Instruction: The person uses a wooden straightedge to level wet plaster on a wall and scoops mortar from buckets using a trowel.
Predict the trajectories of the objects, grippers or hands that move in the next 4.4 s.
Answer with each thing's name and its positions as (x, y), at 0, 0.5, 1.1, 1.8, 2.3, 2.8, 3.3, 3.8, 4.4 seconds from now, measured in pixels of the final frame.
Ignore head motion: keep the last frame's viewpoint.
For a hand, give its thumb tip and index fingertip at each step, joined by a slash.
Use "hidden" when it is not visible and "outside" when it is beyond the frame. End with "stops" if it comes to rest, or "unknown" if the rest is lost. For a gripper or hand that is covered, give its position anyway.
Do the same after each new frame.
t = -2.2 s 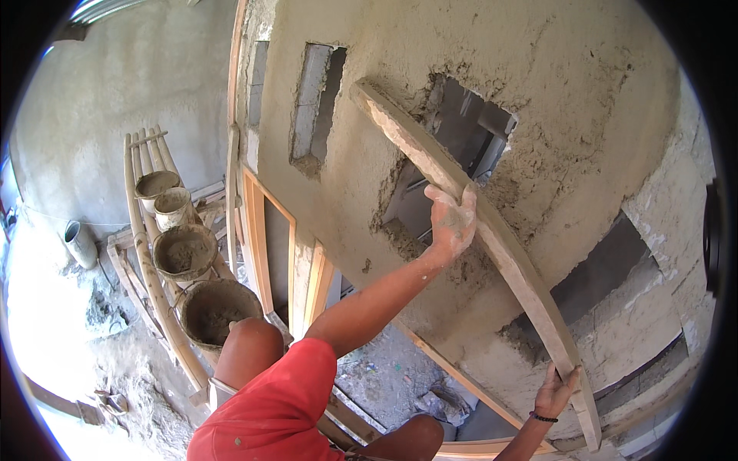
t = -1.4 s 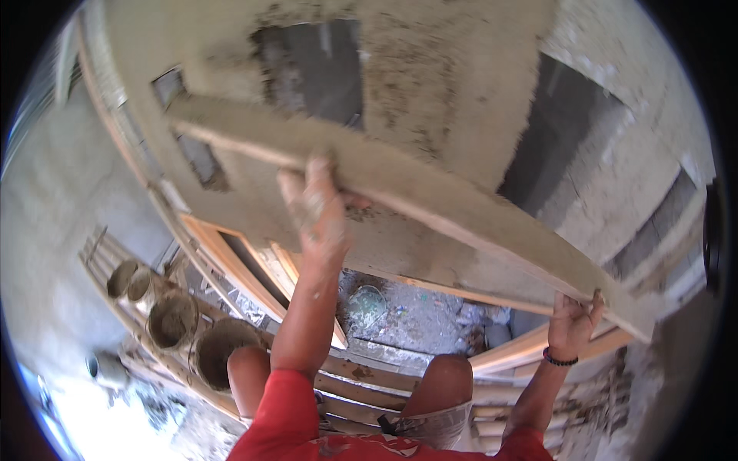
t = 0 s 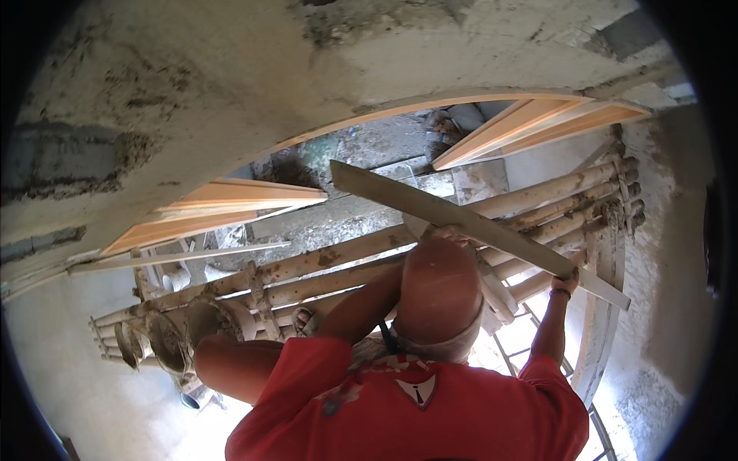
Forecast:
long wooden straightedge: (484, 230) (506, 235) (541, 247) (546, 238) stops
steel trowel with wooden handle: hidden hidden hidden hidden (221, 335) (221, 335) (212, 350) (219, 303) (415, 214)
left hand: (454, 226)/(462, 224) (470, 222)/(479, 220) (441, 237)/(440, 226) (418, 230)/(417, 217) (139, 291)/(130, 271) (186, 370)/(177, 370) (222, 353)/(205, 346) (230, 326)/(219, 305) (439, 284)/(458, 270)
right hand: (577, 266)/(573, 260) (550, 249)/(542, 241) (582, 261)/(574, 258) (578, 258)/(573, 252) (437, 158)/(434, 160) (239, 263)/(237, 268) (267, 254)/(260, 253) (240, 263)/(264, 271) (423, 229)/(415, 227)

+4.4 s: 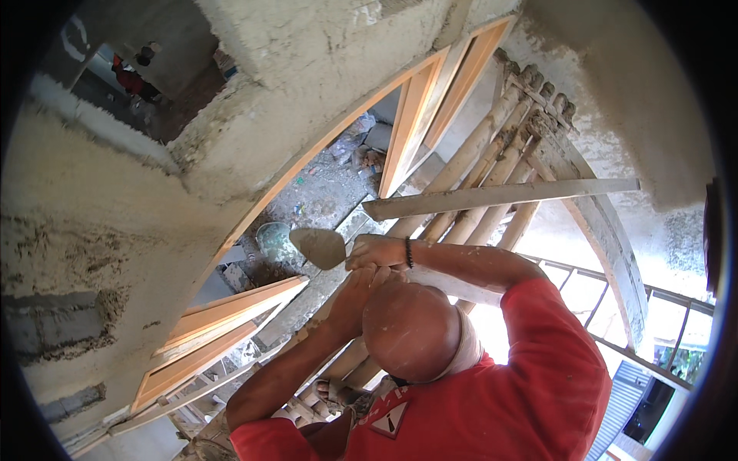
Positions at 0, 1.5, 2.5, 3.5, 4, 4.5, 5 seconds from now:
long wooden straightedge: (505, 194) (486, 190) (469, 189) hidden hidden hidden hidden
steel trowel with wooden handle: (337, 255) (448, 206) (382, 234) (191, 418) (197, 455) (214, 435) (239, 398)
left hand: (389, 298)/(395, 275) (349, 205)/(344, 198) (346, 210)/(340, 205) outside outside (292, 459)/(297, 453) outside
right hand: (355, 262)/(350, 264) (459, 219)/(458, 221) (390, 229)/(391, 232) (205, 417)/(200, 411) (220, 454)/(209, 449) (235, 431)/(220, 428) (259, 399)/(243, 389)

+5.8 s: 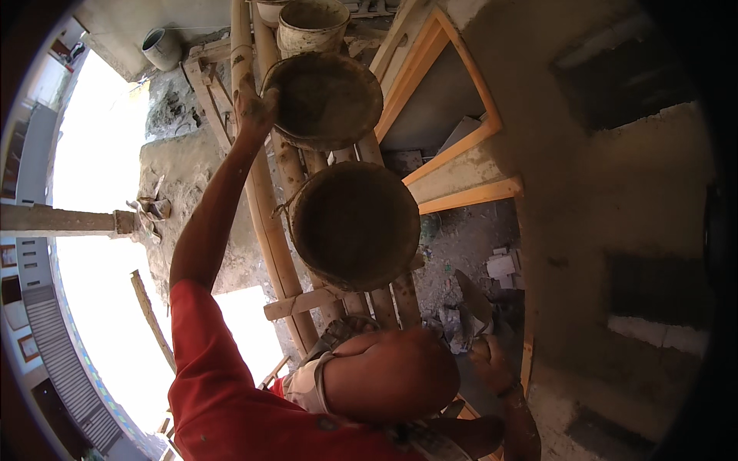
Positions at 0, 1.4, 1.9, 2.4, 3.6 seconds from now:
steel trowel with wooden handle: (481, 313) (391, 229) (393, 226) (377, 242) (377, 242)
left hand: (276, 89)/(246, 75) (267, 178)/(237, 176) stops
right hand: (474, 356)/(484, 336) (422, 252)/(423, 229) (419, 251)/(421, 232) (393, 178)/(390, 156) (326, 28)/(338, 29)

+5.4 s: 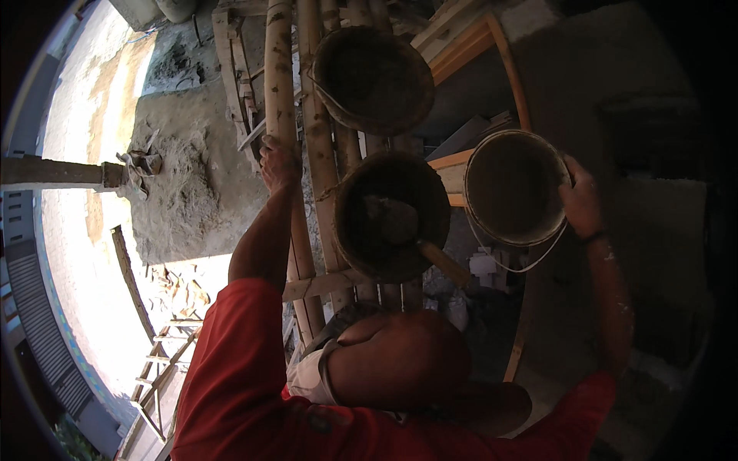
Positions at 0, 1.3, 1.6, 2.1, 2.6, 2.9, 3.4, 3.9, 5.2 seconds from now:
steel trowel with wooden handle: (415, 239) (415, 239) (415, 239) (415, 239) (415, 239) (415, 239) (413, 236) (411, 233) (410, 218)
white plastic bucket: (515, 188) (500, 199) (500, 196) (512, 149) (470, 35) (394, 6) (366, 10) (360, 7) (360, 7)
left hand: (297, 144)/(264, 138) (298, 144)/(266, 137) (298, 145)/(264, 138) (296, 144)/(263, 137) (300, 144)/(268, 138) (296, 146)/(264, 140) (296, 150)/(266, 142) (292, 155)/(263, 144) (364, 240)/(355, 202)
right hand: (567, 184)/(561, 156) (550, 183)/(539, 154) (548, 178)/(538, 150) (562, 141)/(557, 122) (518, 44)/(516, 40) (433, 11)/(433, 12) (406, 9)/(413, 13) (425, 258)/(426, 241) (432, 230)/(414, 213)

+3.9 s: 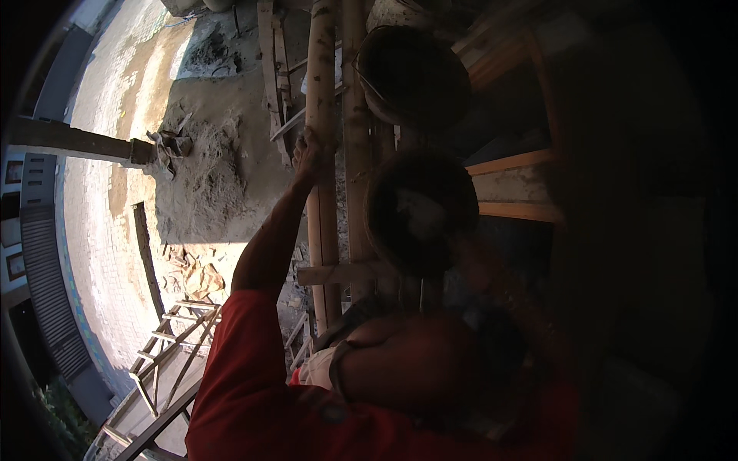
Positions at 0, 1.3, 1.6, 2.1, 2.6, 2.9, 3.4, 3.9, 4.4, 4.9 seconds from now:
steel trowel with wooden handle: (441, 230) (440, 217) (464, 231) (456, 218) hidden hidden hidden (433, 232) (454, 211) (441, 234)
left hand: (332, 144)/(305, 131) (394, 232)/(389, 195) (395, 232)/(387, 194) (398, 231)/(392, 194) (402, 225)/(397, 194) (399, 228)/(393, 196) (412, 237)/(405, 206) (392, 237)/(384, 202) (399, 227)/(383, 197) (405, 224)/(391, 198)
right hand: (451, 256)/(454, 240) (460, 230)/(445, 211) (492, 258)/(483, 238) (475, 231)/(473, 222) (452, 239)/(447, 228) (483, 250)/(482, 236) (466, 242)/(466, 232) (432, 257)/(430, 257) (468, 234)/(471, 231) (446, 264)/(450, 262)

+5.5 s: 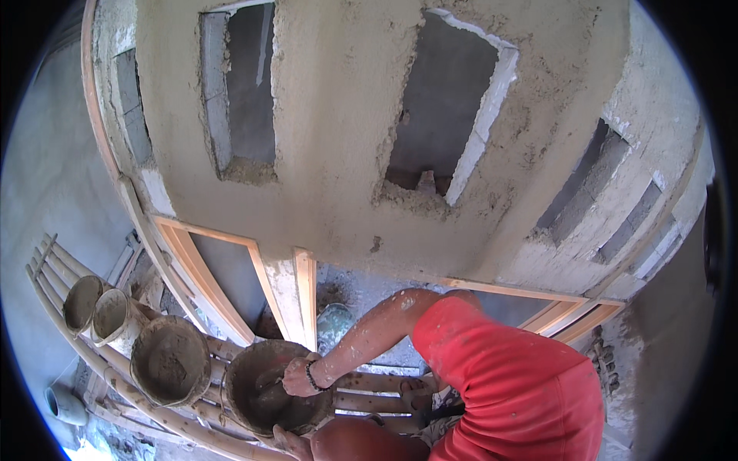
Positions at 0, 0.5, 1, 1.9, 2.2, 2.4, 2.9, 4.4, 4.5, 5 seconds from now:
steel trowel with wooden handle: (274, 385) (280, 380) (288, 386) (298, 383) (277, 366) (278, 356) (281, 385) (285, 394) (274, 385) (301, 395)
left hand: (276, 425)/(260, 416) (278, 429)/(258, 421) (272, 426)/(250, 415) (267, 415)/(240, 416) (300, 419)/(285, 424) (285, 420)/(277, 427) (277, 421)/(271, 424) (286, 426)/(274, 422) (286, 423)/(282, 419) (287, 425)/(273, 416)
right hand: (302, 386)/(301, 383) (308, 381)/(307, 377) (312, 382)/(310, 379) (319, 380)/(317, 377) (290, 373)/(290, 369) (281, 368)/(282, 361) (313, 394)/(313, 391) (306, 395)/(310, 392) (292, 381)/(292, 377) (319, 385)/(322, 382)

